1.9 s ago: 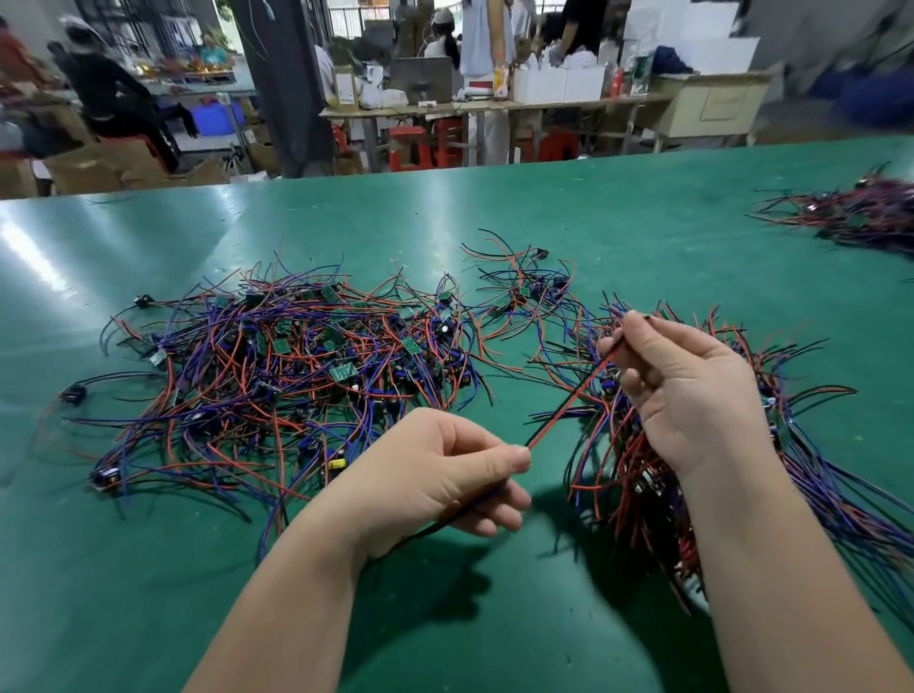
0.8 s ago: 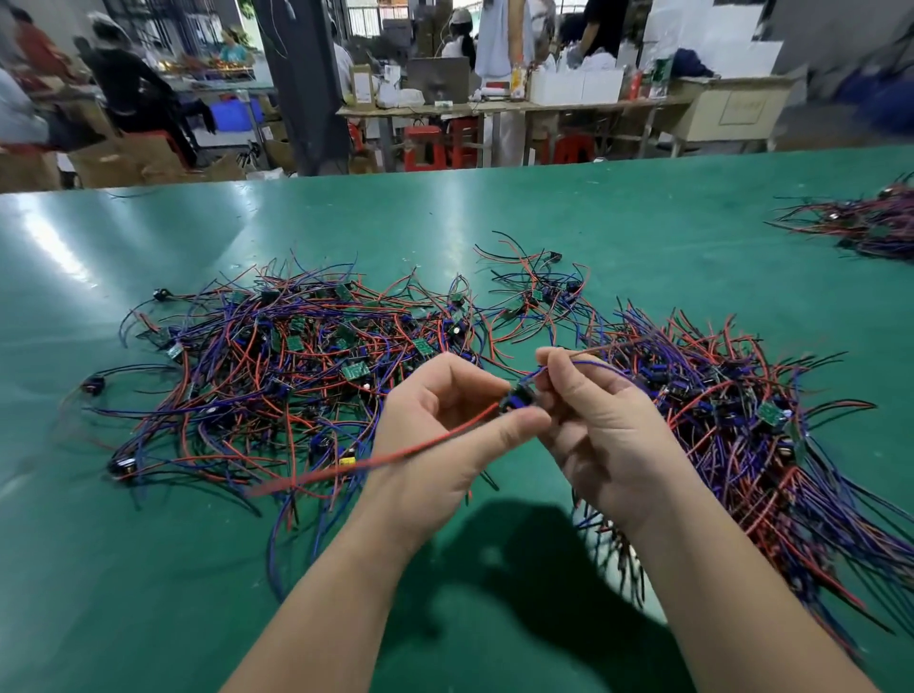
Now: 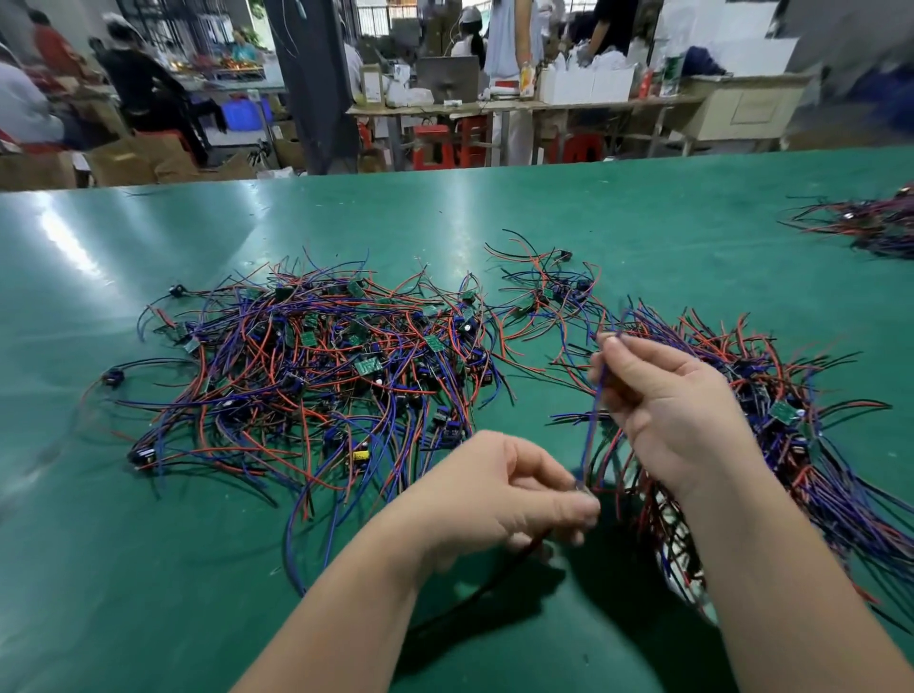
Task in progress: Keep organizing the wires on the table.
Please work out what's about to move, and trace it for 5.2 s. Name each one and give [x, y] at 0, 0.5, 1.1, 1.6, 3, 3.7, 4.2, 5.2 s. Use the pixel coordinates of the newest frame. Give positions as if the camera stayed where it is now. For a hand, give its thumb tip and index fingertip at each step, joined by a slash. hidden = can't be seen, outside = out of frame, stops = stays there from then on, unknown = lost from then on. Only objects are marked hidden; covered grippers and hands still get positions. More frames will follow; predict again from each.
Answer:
small circuit board with wires: [574, 507] [506, 441] [704, 342] hidden hidden hidden hidden hidden
small circuit board with wires: hidden hidden hidden hidden [553, 350] [507, 372] [541, 454] [561, 455]
left hand: [597, 502]/[584, 494] [527, 424]/[522, 438] [393, 340]/[408, 330] [380, 420]/[360, 412] [540, 501]/[552, 484] [498, 365]/[513, 363] [556, 460]/[548, 434] [575, 466]/[541, 423]
right hand: [596, 348]/[596, 342] [610, 340]/[606, 323] [697, 346]/[713, 326] [641, 356]/[640, 330] [577, 358]/[557, 337] [520, 395]/[529, 398] [557, 374]/[552, 382] [564, 407]/[569, 410]

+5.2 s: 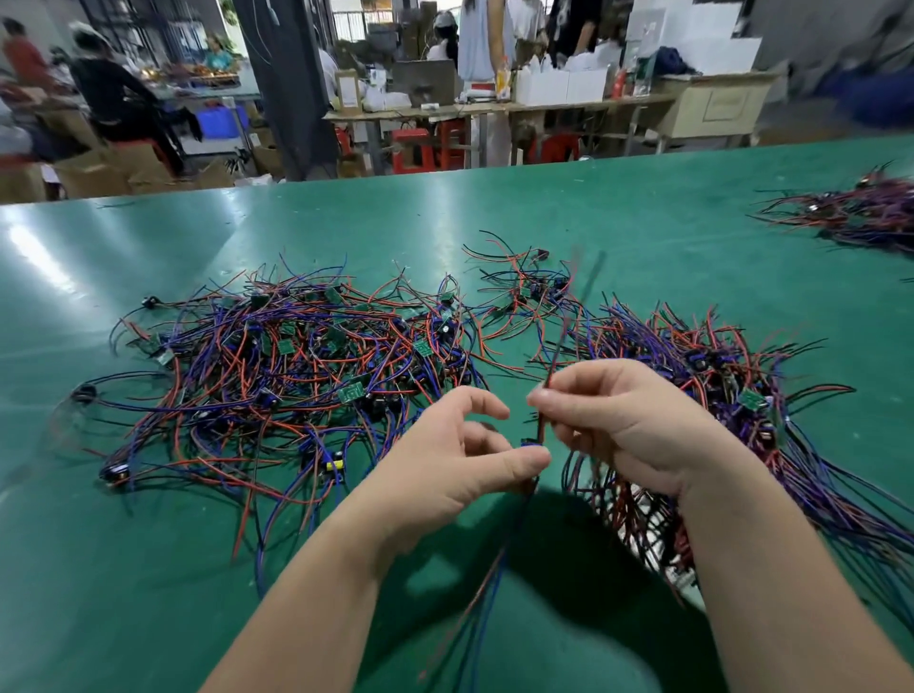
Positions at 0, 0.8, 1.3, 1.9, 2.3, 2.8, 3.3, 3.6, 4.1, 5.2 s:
small circuit board with wires: [533, 451] [498, 418] [526, 411] [534, 452] [557, 548] [507, 449] [578, 333] hidden hidden hidden
left hand: [545, 461]/[514, 421] [539, 454]/[510, 418] [531, 430]/[522, 408] [551, 444]/[537, 443] [579, 540]/[550, 528] [522, 431]/[506, 438] [442, 371]/[460, 389] [405, 406]/[385, 392] [360, 433]/[354, 411] [300, 318]/[280, 316]
right hand: [533, 405]/[539, 407] [557, 358]/[551, 376] [523, 380]/[502, 379] [527, 413]/[523, 413] [588, 339]/[595, 355] [611, 318]/[593, 325] [579, 349]/[574, 322] [682, 334]/[696, 307] [617, 347]/[609, 319] [572, 359]/[554, 348]

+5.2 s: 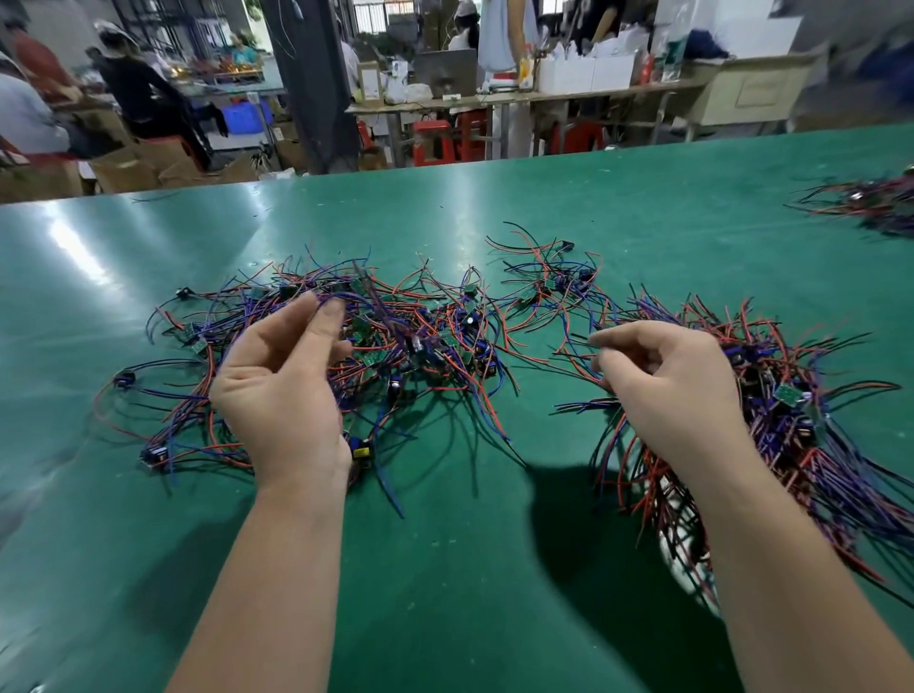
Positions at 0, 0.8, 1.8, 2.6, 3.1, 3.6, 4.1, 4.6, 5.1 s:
small circuit board with wires: [417, 344] [489, 323] [505, 358] [543, 430] [568, 473] [577, 515] [571, 512] [558, 518] [462, 340]
left hand: [332, 306]/[314, 304] [393, 318]/[379, 309] [495, 334]/[520, 371] [549, 398]/[578, 435] [588, 450]/[601, 480] [604, 494]/[601, 522] [597, 490]/[599, 518] [581, 490]/[600, 498] [456, 345]/[446, 339]
right hand: [603, 350]/[584, 339] [528, 367]/[485, 359] [498, 384]/[491, 329] [547, 395]/[537, 383] [590, 343]/[605, 334] [595, 336]/[606, 339] [613, 325]/[622, 327] [609, 326]/[628, 343] [553, 399]/[530, 381]

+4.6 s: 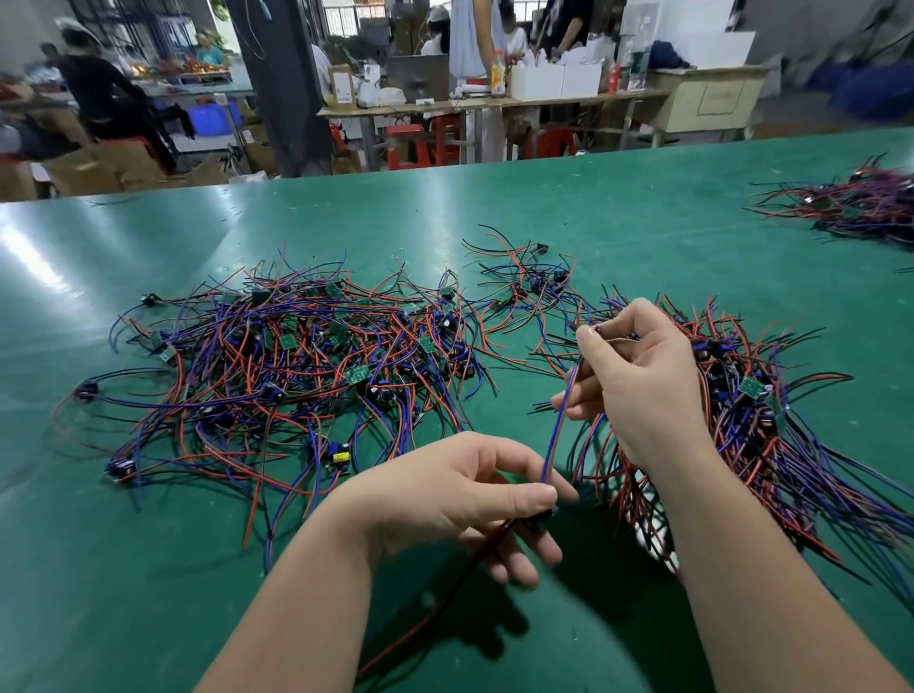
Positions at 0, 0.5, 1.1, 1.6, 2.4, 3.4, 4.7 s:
small circuit board with wires: [538, 514] [440, 340] [535, 385] [558, 506] [528, 344] hidden hidden
small circuit board with wires: hidden hidden hidden hidden hidden [448, 353] [528, 345]
left hand: [559, 485]/[578, 492] [434, 345]/[424, 340] [523, 375]/[517, 372] [566, 511]/[558, 493] [444, 352]/[457, 369] [454, 356]/[469, 360] [402, 356]/[380, 401]
right hand: [583, 324]/[602, 341] [530, 396]/[508, 380] [545, 358]/[540, 346] [581, 330]/[588, 326] [512, 364]/[521, 330] [576, 341]/[560, 335] [535, 346]/[527, 329]

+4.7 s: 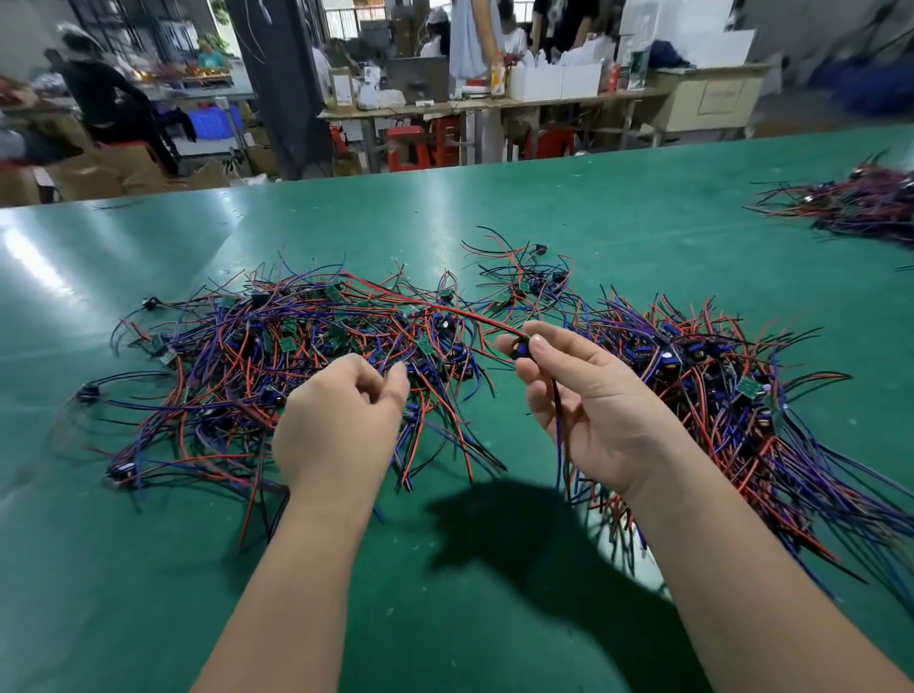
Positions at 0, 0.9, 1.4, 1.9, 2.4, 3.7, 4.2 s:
small circuit board with wires: [523, 347] [516, 425] [517, 537] [495, 384] [522, 424] [495, 372] hidden
left hand: [399, 359]/[377, 404] [520, 439]/[510, 387] [527, 550]/[556, 528] [537, 412]/[486, 381] [541, 413]/[514, 388] [455, 338]/[483, 372] [410, 406]/[390, 397]
right hand: [529, 349]/[522, 331] [518, 378]/[516, 378] [575, 320]/[574, 329] [515, 375]/[501, 381] [519, 387]/[523, 392] [478, 385]/[490, 363] [664, 303]/[699, 269]

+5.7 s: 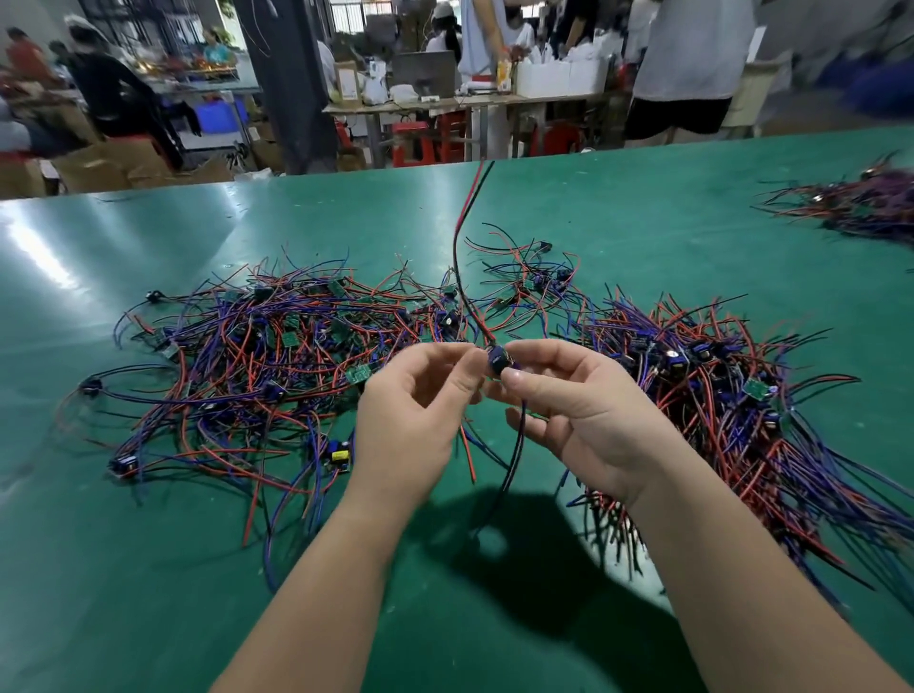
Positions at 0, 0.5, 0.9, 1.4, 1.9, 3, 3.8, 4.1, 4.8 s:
small circuit board with wires: [498, 360] [480, 390] [493, 413] [492, 422] [484, 438] [537, 376] [509, 403] [525, 412] [516, 440]
left hand: [486, 353]/[479, 353] [494, 387]/[490, 351] [510, 415]/[502, 407] [508, 424]/[501, 415] [501, 439]/[497, 430] [483, 335]/[534, 472] [521, 409]/[514, 390] [531, 420]/[517, 415] [521, 448]/[510, 441]
right hand: [507, 385]/[502, 354] [491, 375]/[490, 376] [545, 336]/[551, 339] [575, 319]/[591, 348] [584, 330]/[610, 347] [541, 336]/[549, 348] [522, 352]/[522, 343] [583, 318]/[580, 338] [640, 301]/[631, 339]

